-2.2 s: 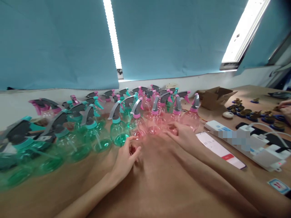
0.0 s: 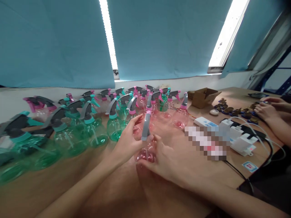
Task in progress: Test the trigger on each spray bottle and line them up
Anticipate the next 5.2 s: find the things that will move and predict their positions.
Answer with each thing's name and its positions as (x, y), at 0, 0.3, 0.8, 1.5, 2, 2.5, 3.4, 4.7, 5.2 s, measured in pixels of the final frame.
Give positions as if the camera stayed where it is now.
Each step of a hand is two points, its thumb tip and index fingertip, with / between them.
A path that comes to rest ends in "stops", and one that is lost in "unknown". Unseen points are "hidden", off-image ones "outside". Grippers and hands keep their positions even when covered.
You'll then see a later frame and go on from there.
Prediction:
pink spray bottle with grey head: (146, 144) (130, 150) (126, 150) (127, 151) (128, 151) (127, 150) (127, 151) hidden (127, 148)
left hand: (153, 135)/(144, 116) (137, 133)/(137, 123) (131, 137)/(136, 133) (130, 139)/(134, 135) (132, 136)/(137, 126) (135, 136)/(135, 133) (131, 140)/(133, 134) unknown
right hand: (140, 159)/(149, 136) (125, 177)/(132, 140) (147, 140)/(144, 142) (142, 151)/(139, 143) stops

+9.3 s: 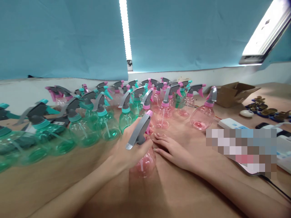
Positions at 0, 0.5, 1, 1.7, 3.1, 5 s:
pink spray bottle with grey head: (142, 148) (143, 147) (143, 147) (142, 148) (189, 130) (184, 107)
left hand: (147, 140)/(145, 138) (147, 138)/(146, 134) (148, 137)/(146, 134) (145, 139)/(146, 136) (201, 130)/(194, 106) (180, 145)/(181, 140)

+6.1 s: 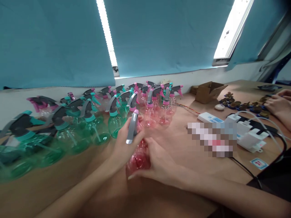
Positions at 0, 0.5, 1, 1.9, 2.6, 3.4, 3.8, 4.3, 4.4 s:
pink spray bottle with grey head: (137, 148) (129, 149) (130, 149) (130, 147) (128, 145) (126, 144) stops
left hand: (145, 130)/(143, 120) (135, 137)/(139, 133) (135, 139)/(139, 139) (138, 137)/(136, 136) (139, 141)/(138, 137) (134, 142)/(134, 141) unknown
right hand: (133, 175)/(137, 140) (150, 138)/(151, 136) (149, 148)/(147, 138) stops

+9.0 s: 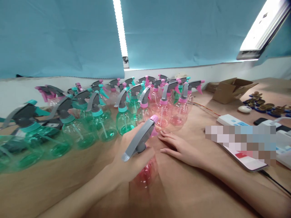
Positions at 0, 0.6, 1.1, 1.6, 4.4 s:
left hand: (146, 149)/(143, 145) (152, 145)/(147, 144) (151, 144)/(148, 144) (146, 145)/(148, 145) (177, 148)/(182, 139)

